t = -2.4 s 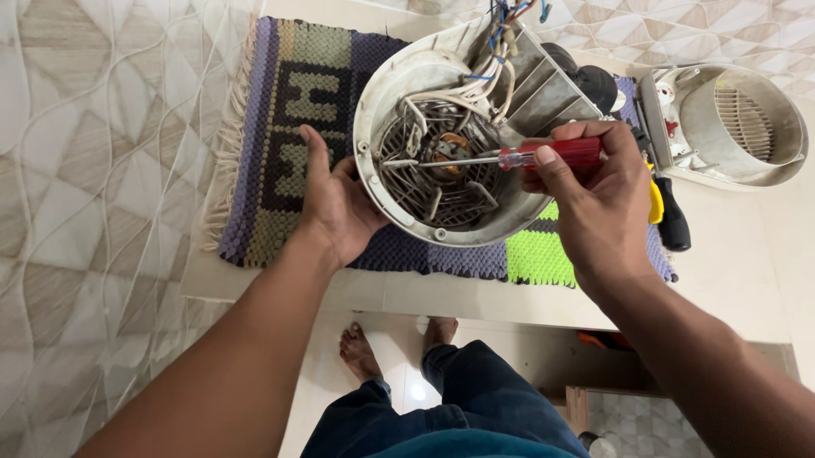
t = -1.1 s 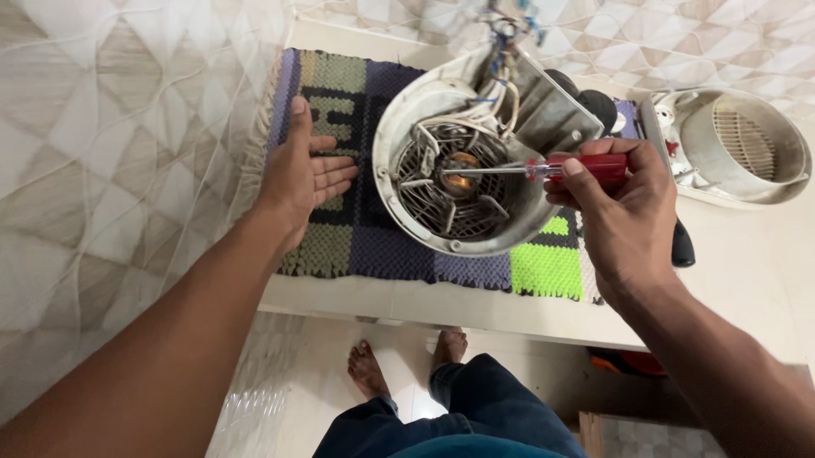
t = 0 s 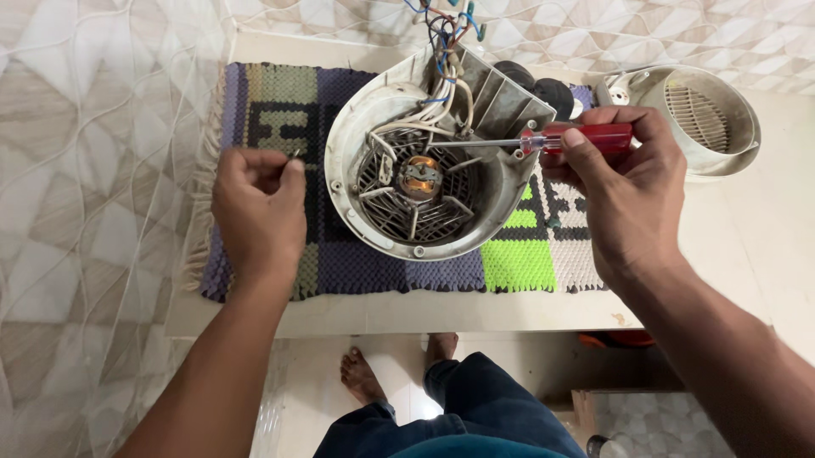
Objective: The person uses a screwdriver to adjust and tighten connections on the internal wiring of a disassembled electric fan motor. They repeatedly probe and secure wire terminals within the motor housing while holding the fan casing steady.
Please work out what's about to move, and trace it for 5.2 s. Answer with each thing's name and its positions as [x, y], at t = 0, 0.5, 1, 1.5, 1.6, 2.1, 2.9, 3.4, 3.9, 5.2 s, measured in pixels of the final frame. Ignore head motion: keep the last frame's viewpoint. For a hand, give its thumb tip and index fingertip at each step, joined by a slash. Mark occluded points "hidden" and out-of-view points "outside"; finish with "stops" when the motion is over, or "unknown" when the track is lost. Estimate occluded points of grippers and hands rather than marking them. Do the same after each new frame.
red-handled screwdriver: [545, 141] [538, 119] [503, 130] [507, 129] [511, 130] [549, 133] [613, 170] [593, 170] [612, 222] [524, 152]
small metal screw: [297, 154] [357, 140] [352, 123] [352, 120] [355, 120] [390, 104] [471, 88] [501, 78] hidden hidden
left hand: [296, 163]/[279, 166] [352, 151]/[354, 139] [337, 120]/[350, 123] [342, 123]/[355, 126] [346, 123]/[359, 126] [379, 105]/[387, 113] [467, 89]/[475, 95] [500, 75]/[496, 88] [511, 97]/[501, 112] [432, 162]/[443, 139]
right hand: [572, 130]/[591, 120] [571, 107]/[591, 93] [539, 129]/[554, 109] [547, 128]/[564, 108] [548, 132]/[566, 111] [595, 134]/[602, 130] [650, 187]/[656, 189] [608, 175]/[582, 125] [571, 151]/[538, 88] [477, 147]/[448, 162]

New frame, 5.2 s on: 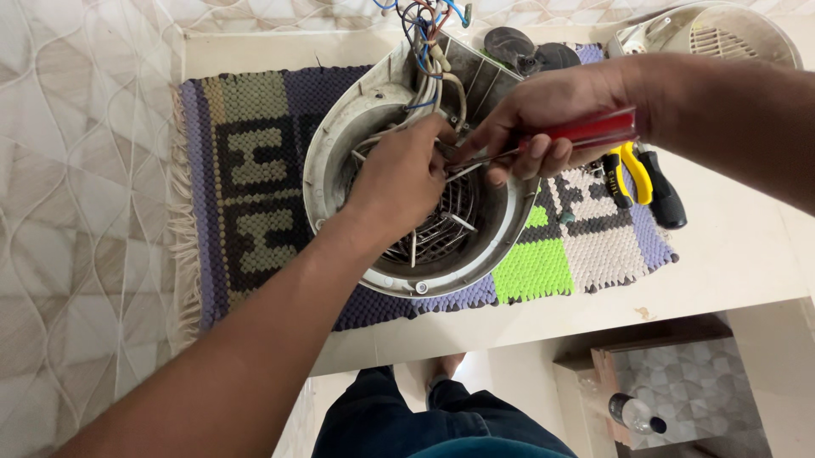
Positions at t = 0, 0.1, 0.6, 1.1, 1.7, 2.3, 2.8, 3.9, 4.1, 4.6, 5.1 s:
red-handled screwdriver: [545, 141] [542, 140] [524, 119] [540, 72] [611, 81] [603, 97] [580, 91] [509, 93] [506, 92] [518, 101] [537, 100]
white fan housing with motor and wires: [423, 178] [423, 178] [423, 178] [423, 178] [421, 159] [426, 163] [425, 165] [423, 177] [421, 173] [417, 169] [410, 170]
left hand: [438, 169]/[448, 139] [442, 175]/[445, 145] [440, 169]/[438, 160] [451, 163]/[456, 151] [447, 170]/[451, 133] [456, 185]/[464, 133] [452, 184]/[459, 136] [452, 183]/[447, 130] [446, 182]/[441, 132] [451, 186]/[439, 116] [443, 187]/[447, 128]
right hand: [489, 145]/[456, 158] [487, 144]/[456, 156] [523, 15]/[485, 90] [559, 53]/[531, 44] [657, 39]/[628, 37] [642, 61]/[600, 76] [593, 81]/[576, 70] [483, 118]/[517, 74] [481, 115]/[518, 78] [493, 126]/[530, 77] [510, 123]/[546, 91]

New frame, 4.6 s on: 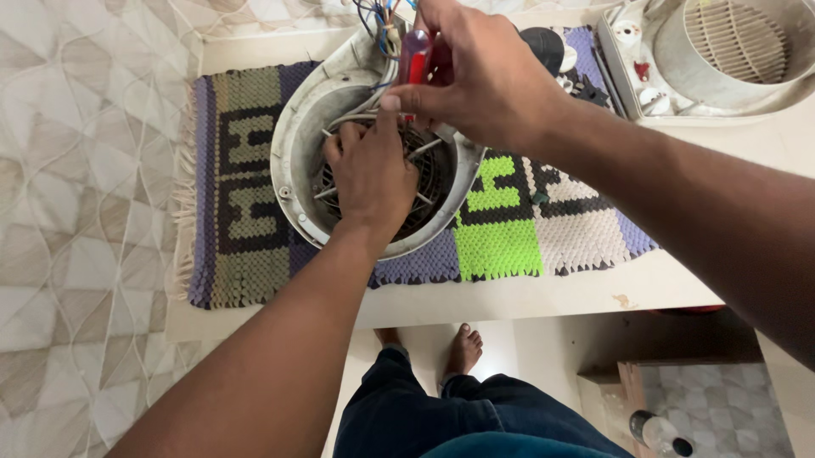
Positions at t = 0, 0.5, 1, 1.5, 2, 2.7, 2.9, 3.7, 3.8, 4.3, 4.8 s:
red-handled screwdriver: [411, 76] [431, 75] [429, 79] [421, 73] [419, 81] [409, 82] [405, 84] [390, 90] [390, 89] [394, 94] [400, 81]
left hand: [406, 168]/[388, 102] [395, 168]/[396, 114] [398, 168]/[397, 117] [405, 159]/[404, 141] [410, 151]/[410, 144] [403, 147]/[403, 140] [403, 146]/[404, 141] [406, 144]/[399, 149] [410, 136]/[407, 140] [415, 143]/[399, 152] [409, 133]/[395, 141]
right hand: [390, 100]/[421, 54] [407, 96]/[440, 66] [404, 97]/[435, 63] [392, 95]/[423, 47] [409, 62]/[411, 18] [393, 49]/[396, 25] [385, 61]/[417, 37] [364, 58]/[397, 33] [365, 41]/[370, 22] [358, 68]/[405, 42] [399, 65]/[391, 27]

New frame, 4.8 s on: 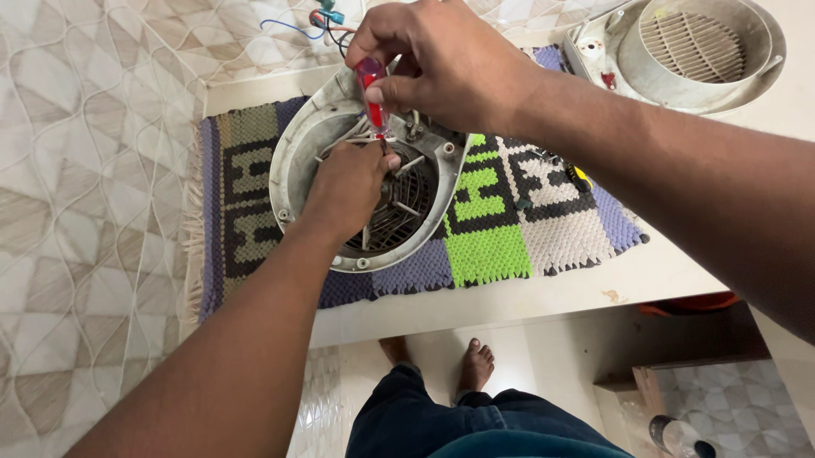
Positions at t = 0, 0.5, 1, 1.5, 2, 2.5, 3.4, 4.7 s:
red-handled screwdriver: [376, 109] [386, 117] [371, 128] [378, 131] [376, 106] [433, 72] [388, 125] [379, 139]
white fan housing with motor and wires: [367, 174] [368, 175] [367, 176] [368, 177] [367, 172] [369, 171] [368, 177] [354, 188]
left hand: [395, 154]/[384, 163] [397, 163]/[389, 163] [398, 169]/[393, 175] [397, 165]/[393, 168] [387, 188]/[389, 164] [391, 178]/[395, 148] [385, 185]/[387, 163] [302, 173]/[266, 123]
right hand: [373, 95]/[363, 64] [364, 100]/[398, 65] [355, 112]/[370, 82] [359, 122]/[371, 92] [388, 122]/[393, 99] [442, 65]/[460, 61] [395, 133]/[405, 112] [388, 114]/[381, 100]

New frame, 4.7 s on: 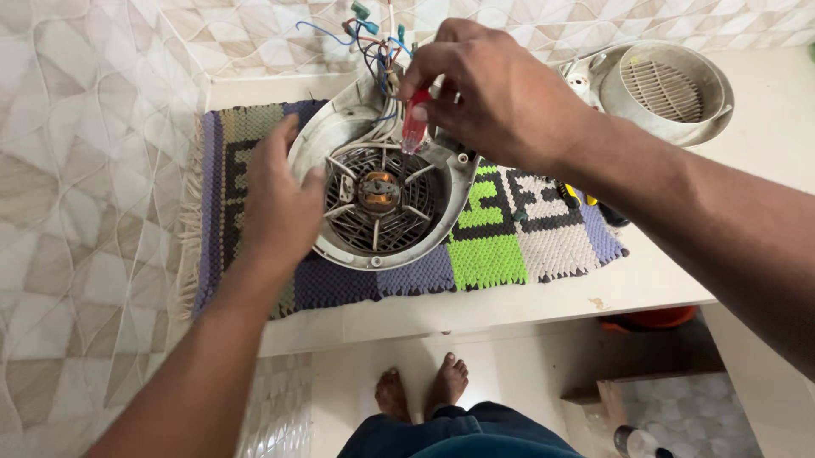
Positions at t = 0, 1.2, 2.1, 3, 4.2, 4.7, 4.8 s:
left hand: [319, 162]/[290, 110] [382, 209]/[370, 173] [387, 206]/[376, 176] [389, 204]/[379, 174] [390, 206]/[380, 169] [389, 206]/[375, 175] [391, 207]/[375, 175]
right hand: [425, 107]/[418, 95] [386, 98]/[426, 87] [404, 108]/[401, 95] [404, 105]/[388, 94] [409, 110]/[402, 108] [387, 118]/[406, 113] [390, 116]/[438, 120]

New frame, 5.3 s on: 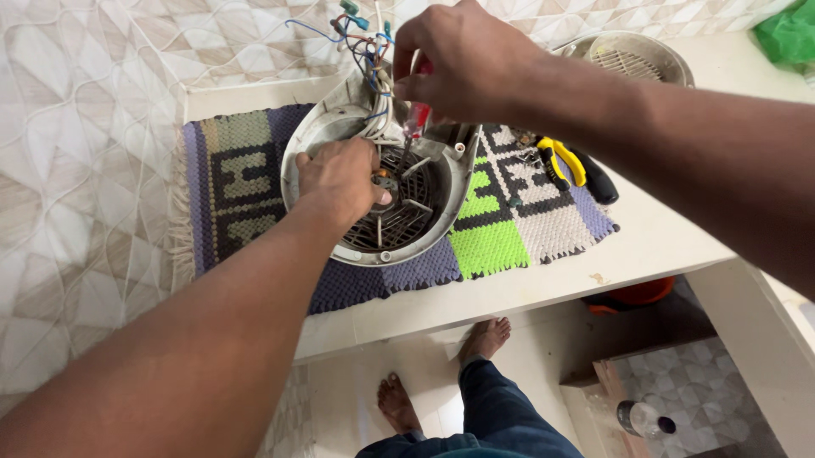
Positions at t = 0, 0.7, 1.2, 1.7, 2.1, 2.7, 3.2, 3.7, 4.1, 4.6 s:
red-handled screwdriver: [416, 117] [405, 124] [411, 125] [415, 113] [410, 121] [415, 126] [420, 118] [391, 130] [397, 137] [403, 126]
right hand: [403, 89]/[407, 78] [407, 99]/[385, 84] [396, 87]/[437, 102] [437, 103]/[404, 86] [407, 95]/[427, 97] [381, 102]/[393, 91] [424, 102]/[416, 90] [369, 93]/[413, 108] [394, 143]/[407, 129] [395, 156]/[404, 123]

